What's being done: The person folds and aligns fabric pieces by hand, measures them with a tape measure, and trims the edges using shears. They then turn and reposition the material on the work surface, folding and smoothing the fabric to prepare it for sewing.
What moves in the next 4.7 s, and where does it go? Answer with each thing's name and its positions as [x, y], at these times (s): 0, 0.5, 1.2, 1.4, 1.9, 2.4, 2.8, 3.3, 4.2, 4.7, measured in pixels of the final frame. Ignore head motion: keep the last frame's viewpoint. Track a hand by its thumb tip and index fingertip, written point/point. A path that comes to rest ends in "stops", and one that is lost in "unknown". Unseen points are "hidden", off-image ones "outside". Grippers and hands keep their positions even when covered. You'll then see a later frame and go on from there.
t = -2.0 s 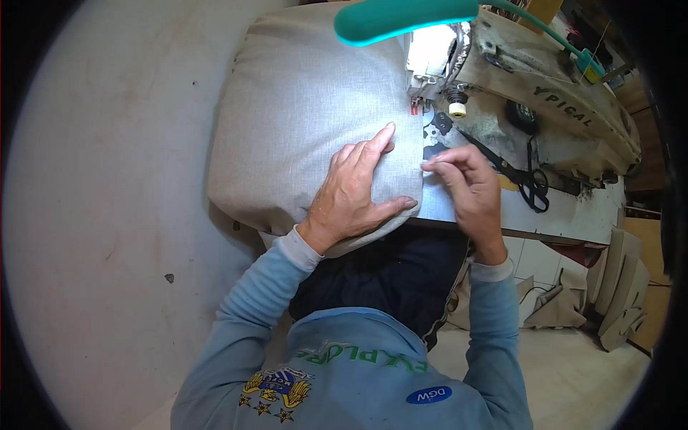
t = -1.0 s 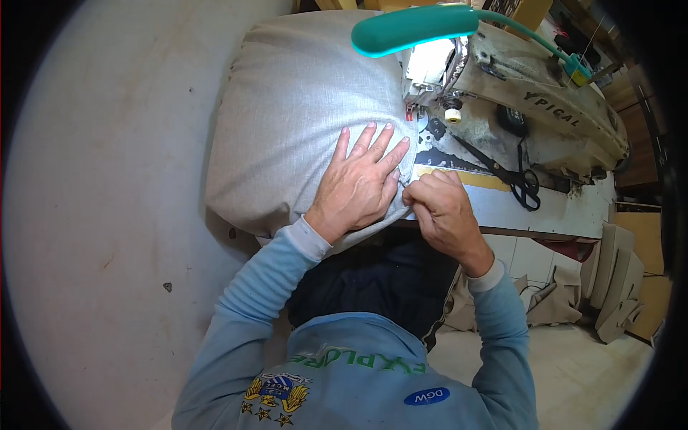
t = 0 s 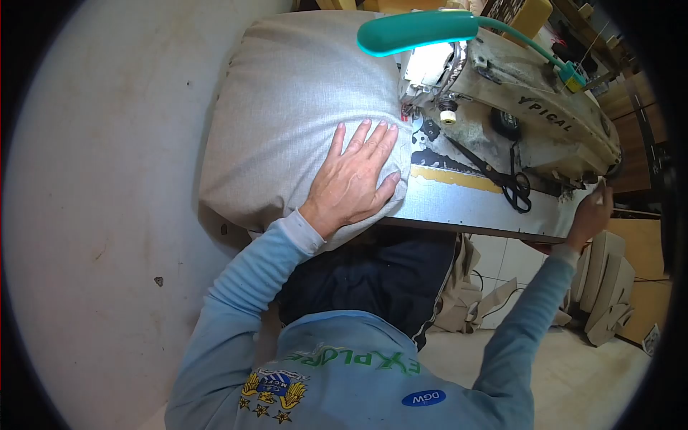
light grey-beige fabric: [301, 129] [298, 130] [299, 131] [301, 129] [307, 128] [307, 128] [308, 130] [306, 130] [306, 140] [303, 143]
left hand: [395, 176]/[392, 129] [400, 184]/[378, 115] [396, 180]/[385, 118] [385, 173]/[396, 129] [398, 217]/[397, 173] [346, 178]/[347, 144] [353, 186]/[356, 146] [357, 192]/[360, 152] [361, 197]/[372, 170] [343, 237]/[342, 224]
right hand: [603, 186]/[606, 185] [419, 160]/[419, 151] [439, 177]/[441, 174] [428, 174]/[431, 177] [430, 209]/[435, 182] [384, 171]/[405, 135] [413, 177]/[425, 148] [412, 227]/[403, 216] [354, 289]/[337, 278] [389, 205]/[377, 192]

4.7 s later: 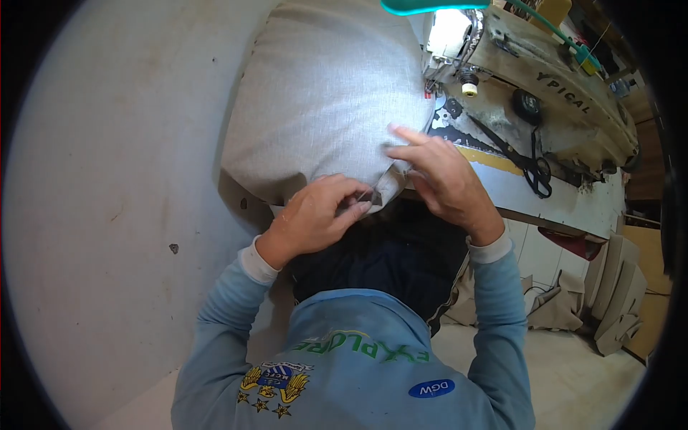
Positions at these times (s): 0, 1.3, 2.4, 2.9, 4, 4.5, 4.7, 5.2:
light grey-beige fabric: [328, 110] [332, 143] [331, 138] [334, 131] [331, 132] [331, 131] [335, 132] [335, 137]
left hand: [364, 205]/[364, 193] [386, 249]/[386, 250] [395, 248]/[390, 246] [419, 207]/[424, 165] [421, 205]/[427, 159] [421, 217]/[429, 197] [412, 243]/[415, 233] [398, 241]/[402, 227]
right hand: [411, 174]/[400, 159] [435, 194]/[424, 178] [433, 195]/[431, 190] [438, 197]/[437, 177] [434, 197]/[470, 153] [436, 225]/[462, 188] [440, 233]/[456, 205] [419, 239]/[412, 237]

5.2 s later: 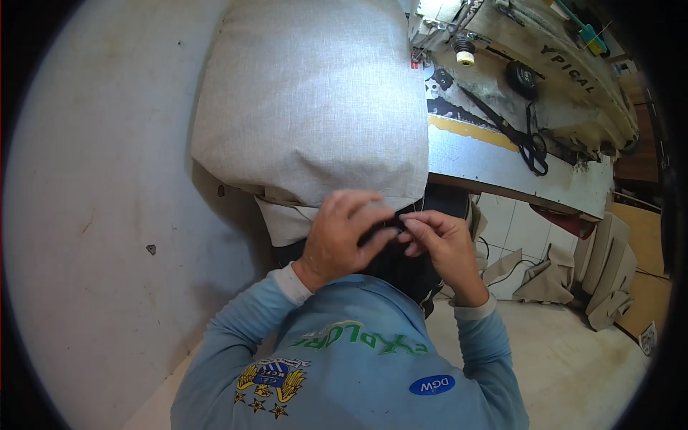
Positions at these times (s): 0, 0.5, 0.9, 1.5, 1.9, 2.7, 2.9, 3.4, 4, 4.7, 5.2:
light grey-beige fabric: [312, 113] [310, 113] [312, 106] [304, 112] [296, 115] [300, 117] [307, 118] [319, 120] [331, 144] [326, 111] [320, 97]
left hand: [388, 225]/[391, 210] [384, 218]/[382, 202] [374, 203]/[373, 180] [313, 226]/[298, 222] [265, 230]/[257, 232] [270, 262]/[258, 262] [259, 296]/[243, 295] [232, 107]/[214, 83] [250, 84]/[226, 57] [300, 81]/[283, 47] [394, 122]/[407, 102]
right hand: [410, 221]/[401, 219] [404, 242]/[398, 235] [391, 299]/[384, 296] [381, 199]/[373, 155] [341, 190]/[346, 171] [313, 261]/[316, 242] [376, 199]/[365, 204] [354, 306]/[339, 281] [397, 330]/[393, 327] [411, 209]/[399, 193] [403, 228]/[393, 214]

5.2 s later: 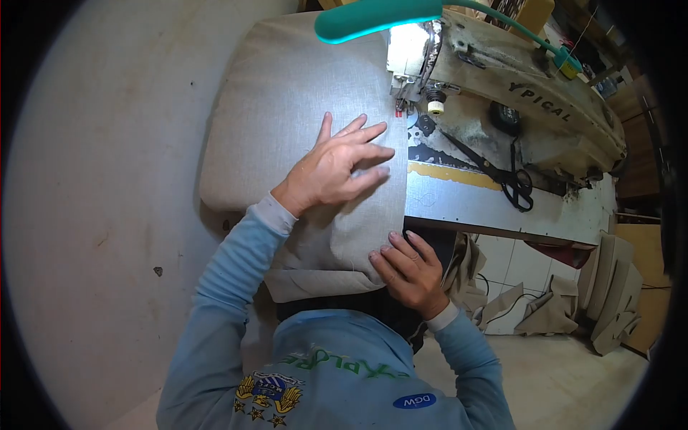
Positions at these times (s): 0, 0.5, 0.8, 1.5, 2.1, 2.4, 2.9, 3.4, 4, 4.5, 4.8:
light grey-beige fabric: [310, 148] [306, 147] [302, 136] [301, 129] [297, 121] [294, 138] [306, 147] [316, 153] [314, 160] [301, 148] [302, 146]
left hand: [376, 171]/[389, 151] [384, 211]/[398, 172] [384, 187]/[397, 151] [384, 201]/[394, 163] [379, 154]/[394, 124] [311, 116]/[305, 81] [273, 107]/[247, 80] unknown
right hand: [384, 268]/[374, 255] [387, 269]/[373, 256] [391, 246]/[379, 232] [393, 217]/[381, 194] [388, 180]/[377, 151] [364, 196]/[373, 139] [310, 293]/[317, 286] [329, 252]/[330, 236] [399, 268]/[394, 252] [388, 257]/[379, 244] [384, 260]/[374, 246]

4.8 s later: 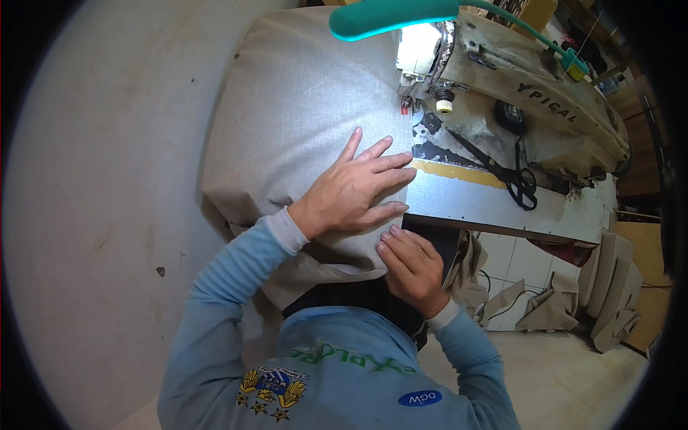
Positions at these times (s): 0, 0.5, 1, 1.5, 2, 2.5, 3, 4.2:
light grey-beige fabric: [307, 144] [307, 142] [306, 139] [272, 129] [298, 119] [294, 108] [296, 113] [300, 129]
left hand: [399, 210]/[412, 173] [397, 200]/[412, 162] [396, 178]/[408, 140] [401, 179]/[408, 145] [390, 161]/[406, 132] [391, 150]/[407, 122] [385, 164]/[404, 138] [310, 212]/[288, 202]
right hand: [390, 258]/[380, 245] [389, 263]/[380, 246] [394, 244]/[386, 221] [403, 207]/[397, 186] [402, 187]/[398, 166] [400, 176]/[396, 157] [400, 174]/[400, 162] [410, 173]/[420, 141]

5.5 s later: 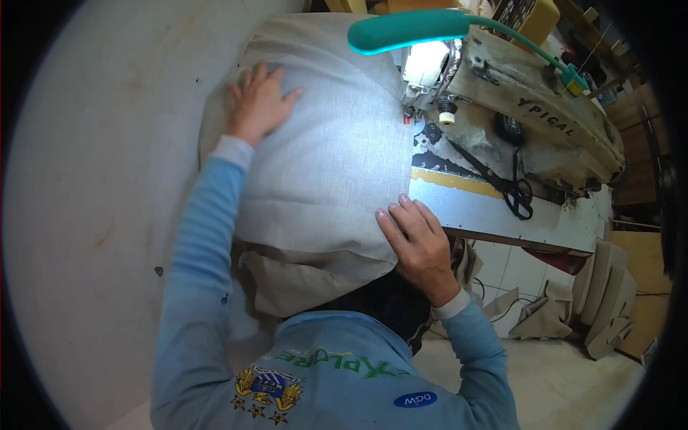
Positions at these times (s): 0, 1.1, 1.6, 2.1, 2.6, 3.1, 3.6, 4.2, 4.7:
light grey-beige fabric: [320, 157] [322, 156] [323, 156] [324, 151] [302, 150] [258, 141] [254, 146] [258, 150] [248, 154]
black tailor's shears: [498, 183] [498, 183] [498, 183] [498, 183] [498, 183] [489, 175] [496, 204] [352, 225] [492, 179]
left hand: [298, 89]/[279, 68] [388, 126]/[397, 96] [391, 137]/[401, 92] [391, 135]/[404, 92] [359, 125]/[364, 79] [313, 192]/[315, 145] [312, 183]/[318, 158] [312, 185]/[310, 156] [303, 240]/[294, 226]
right hand: [399, 234]/[382, 214] [404, 175]/[392, 150] [634, 158]/[641, 142] [608, 184]/[609, 178] [628, 161]/[620, 151] [500, 182]/[509, 156] [499, 213]/[504, 214] [361, 255]/[353, 230] [497, 219]/[499, 183]

